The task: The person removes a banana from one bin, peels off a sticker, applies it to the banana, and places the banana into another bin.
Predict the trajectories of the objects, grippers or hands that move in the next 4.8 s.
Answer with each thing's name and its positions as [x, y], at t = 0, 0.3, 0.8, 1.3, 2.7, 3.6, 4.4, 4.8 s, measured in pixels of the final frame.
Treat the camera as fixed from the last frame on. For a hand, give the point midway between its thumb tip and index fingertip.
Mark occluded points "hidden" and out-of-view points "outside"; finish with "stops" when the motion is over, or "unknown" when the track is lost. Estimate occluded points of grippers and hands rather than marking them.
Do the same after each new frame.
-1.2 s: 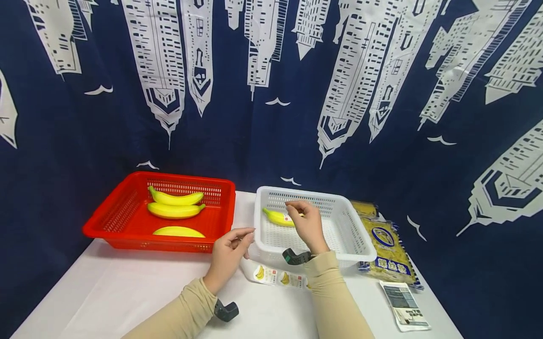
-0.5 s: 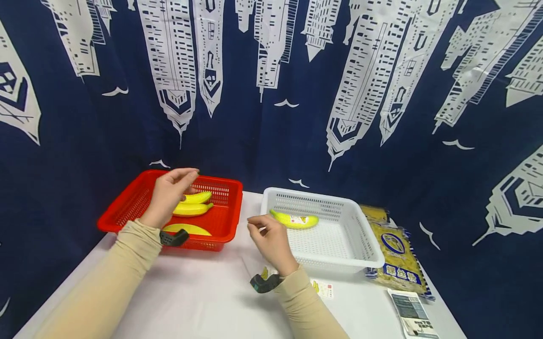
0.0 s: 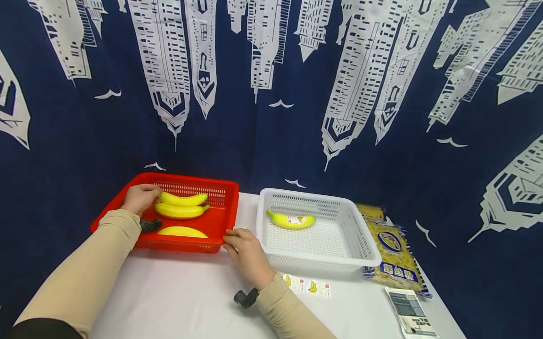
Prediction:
yellow banana: [182, 212] [182, 212] [184, 214] [186, 216] [185, 213] [189, 216] [230, 252] [253, 289]
left hand: [167, 189] [166, 197] [171, 210] [175, 217] [174, 210] [175, 212] [213, 246] [235, 281]
right hand: [229, 242] [228, 242] [228, 242] [229, 242] [228, 242] [236, 228] [275, 234] [295, 268]

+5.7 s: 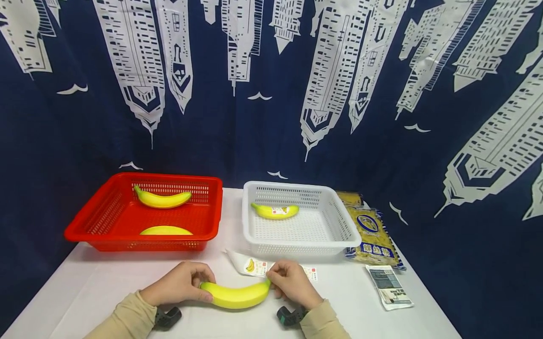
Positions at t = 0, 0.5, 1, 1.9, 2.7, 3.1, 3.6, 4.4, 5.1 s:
white sticker backing strip: [266, 268] [266, 268] [259, 268] [254, 268] [246, 272] [245, 269] [241, 264] [237, 277] [238, 277]
banana label sticker: [255, 266] [255, 266] [254, 267] [249, 268] [235, 270] [233, 265] [234, 259] [233, 276] [232, 277]
left hand: [219, 292] [220, 292] [221, 276] [233, 270] [232, 263] [228, 259] [231, 262] [240, 274] [238, 273]
right hand: [273, 276] [271, 277] [268, 263] [263, 265] [248, 268] [253, 265] [250, 264] [240, 273] [241, 273]

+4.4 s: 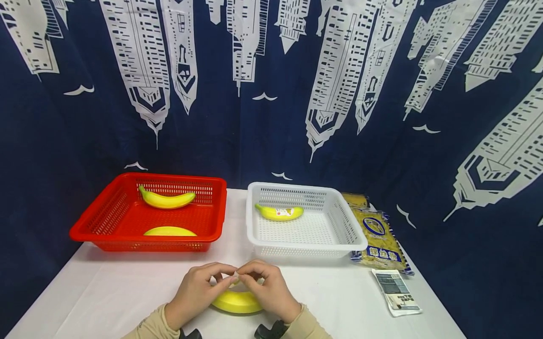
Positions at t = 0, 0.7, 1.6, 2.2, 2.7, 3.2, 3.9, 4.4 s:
white sticker backing strip: [240, 280] [241, 280] [244, 264] [245, 262] [251, 261] [256, 258] [260, 263] [253, 262]
left hand: [243, 276] [241, 275] [236, 273] stops
right hand: [243, 276] [244, 275] [251, 271] [258, 266] [263, 263] [272, 261] [280, 261] [263, 269]

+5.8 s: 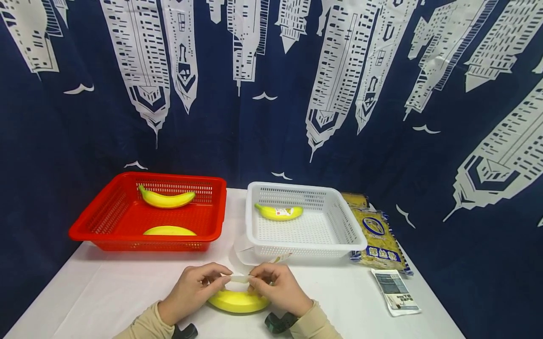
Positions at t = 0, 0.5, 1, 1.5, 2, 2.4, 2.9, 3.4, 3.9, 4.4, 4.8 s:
banana label sticker: [239, 281] [242, 277] [238, 284] [237, 294] [239, 299] [239, 299] [241, 296] [241, 295] [242, 298] stops
left hand: [235, 278] [237, 282] [236, 278] [237, 287] [238, 297] [238, 297] [238, 298] [240, 295] [240, 299] stops
right hand: [254, 281] [256, 276] [252, 278] [253, 290] [254, 298] [254, 298] [248, 298] [247, 296] [251, 289] [253, 287] [251, 294]

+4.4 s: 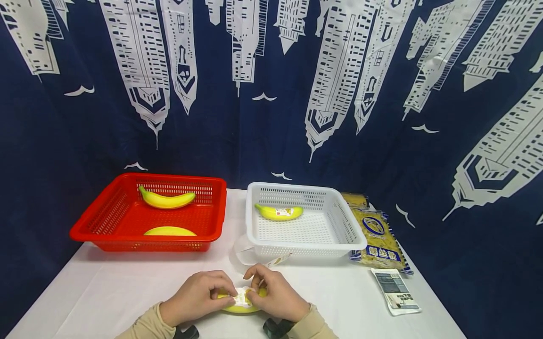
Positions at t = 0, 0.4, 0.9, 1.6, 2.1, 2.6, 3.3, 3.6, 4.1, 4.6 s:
yellow banana: [240, 301] [240, 302] [240, 302] [240, 301] [240, 302] [255, 300] [279, 297] [281, 281] [285, 220] [281, 226]
banana label sticker: [243, 298] [243, 300] [242, 300] [243, 299] [243, 300] [258, 300] [284, 297] [289, 281] [288, 217] [282, 224]
left hand: [242, 299] [242, 299] [242, 299] [243, 299] [239, 299] [239, 261] [260, 240] stops
right hand: [253, 286] [251, 293] [254, 294] [251, 298] [253, 301] [271, 301] [296, 300] [302, 284] [301, 224] [295, 228]

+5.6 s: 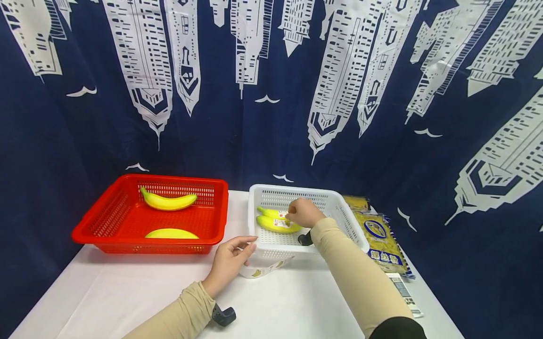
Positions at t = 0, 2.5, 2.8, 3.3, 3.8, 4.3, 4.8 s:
yellow banana: [172, 234] [180, 226] [177, 210] [187, 198] [220, 205] [248, 261] [247, 294]
left hand: [262, 243] [162, 232] [164, 217] [174, 201] [199, 219] [229, 270] [233, 294]
right hand: [294, 218] [220, 241] [220, 240] [220, 240] [260, 208] [281, 255] [279, 285]

